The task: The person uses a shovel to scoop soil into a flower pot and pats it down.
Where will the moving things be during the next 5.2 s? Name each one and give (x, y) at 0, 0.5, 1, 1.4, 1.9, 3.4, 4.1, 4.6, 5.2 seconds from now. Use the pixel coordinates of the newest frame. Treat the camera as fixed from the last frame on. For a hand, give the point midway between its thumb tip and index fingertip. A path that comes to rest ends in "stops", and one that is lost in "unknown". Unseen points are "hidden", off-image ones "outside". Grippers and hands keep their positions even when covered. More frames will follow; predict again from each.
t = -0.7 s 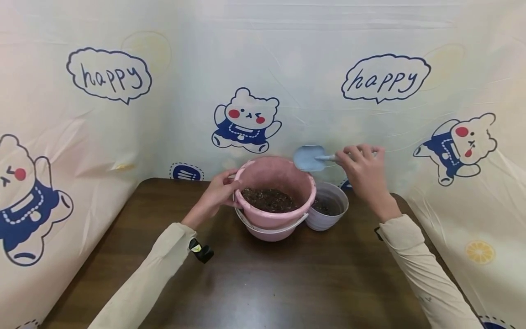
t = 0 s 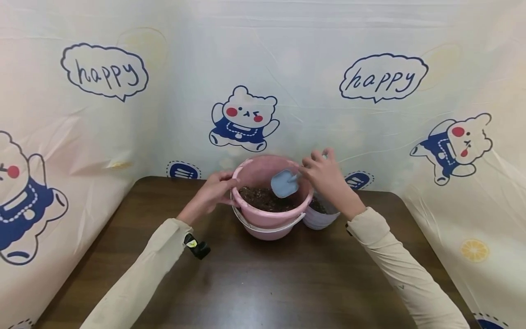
small light blue shovel: (296, 177) (289, 186) (279, 195) (275, 191) (272, 192) (272, 195) (281, 183) (292, 174) (309, 172)
right hand: (293, 173) (285, 176) (276, 188) (275, 187) (270, 189) (270, 192) (283, 182) (295, 174) (312, 171)

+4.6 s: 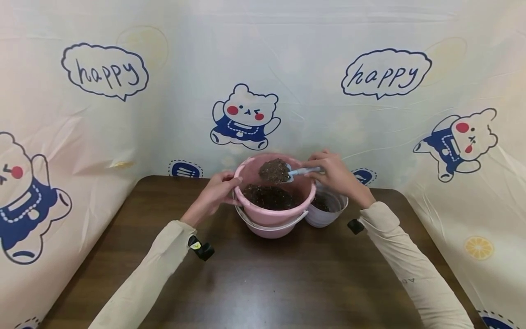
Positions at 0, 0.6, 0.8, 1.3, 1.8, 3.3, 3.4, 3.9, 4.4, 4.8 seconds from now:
small light blue shovel: (293, 173) (310, 170) (316, 169) (333, 169) (351, 182) (350, 158) (348, 155) (313, 157) (292, 169) (284, 177)
right hand: (297, 173) (314, 169) (320, 169) (337, 170) (355, 183) (358, 158) (356, 156) (318, 154) (291, 164) (281, 171)

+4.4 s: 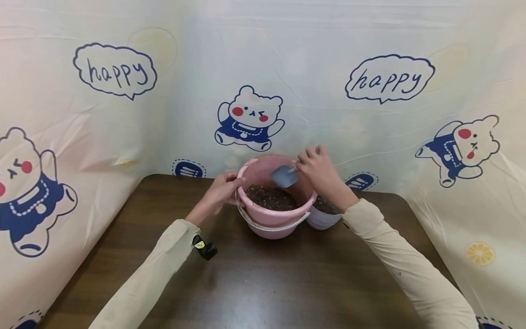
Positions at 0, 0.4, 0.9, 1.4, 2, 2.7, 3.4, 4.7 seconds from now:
small light blue shovel: (295, 170) (287, 179) (274, 187) (274, 195) (273, 195) (276, 192) (286, 181) (322, 174)
right hand: (294, 165) (284, 172) (271, 182) (274, 192) (270, 191) (277, 189) (290, 179) (328, 174)

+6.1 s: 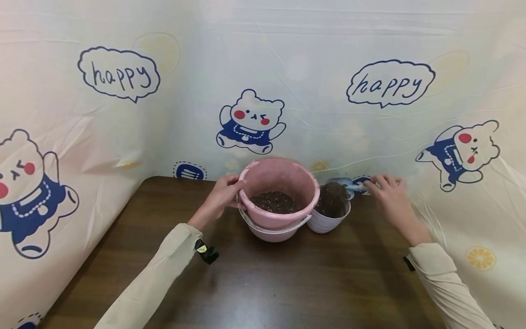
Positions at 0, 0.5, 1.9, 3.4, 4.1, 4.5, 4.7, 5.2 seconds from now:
small light blue shovel: (354, 186) (355, 179) (301, 174) (288, 204) (281, 203) (280, 200) (281, 200) (287, 194)
right hand: (362, 187) (366, 179) (303, 171) (288, 198) (281, 198) (279, 196) (281, 196) (287, 190)

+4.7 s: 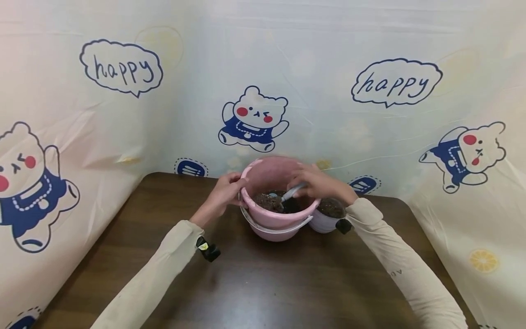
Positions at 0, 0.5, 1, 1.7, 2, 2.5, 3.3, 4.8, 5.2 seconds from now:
small light blue shovel: (283, 198) (289, 193) (290, 191) (295, 186) (303, 181) (306, 180) (321, 172) (359, 195) (358, 191)
right hand: (283, 194) (290, 189) (291, 189) (298, 184) (303, 181) (308, 179) (323, 173) (363, 196) (363, 192)

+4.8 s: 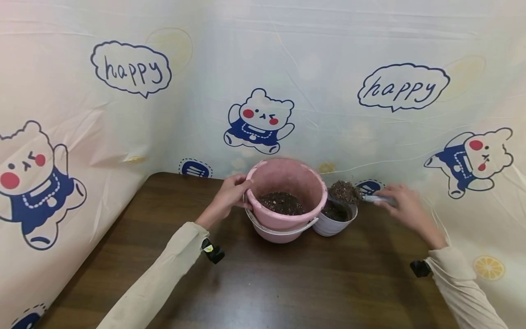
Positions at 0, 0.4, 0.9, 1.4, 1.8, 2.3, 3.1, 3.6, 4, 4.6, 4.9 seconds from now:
small light blue shovel: (364, 198) (363, 194) (366, 189) (362, 195) (364, 173) (331, 166) (306, 182) (295, 194) (291, 206) (286, 206) (282, 202)
right hand: (368, 200) (368, 195) (375, 187) (371, 192) (374, 176) (341, 166) (303, 176) (292, 185) (292, 197) (287, 201) (283, 197)

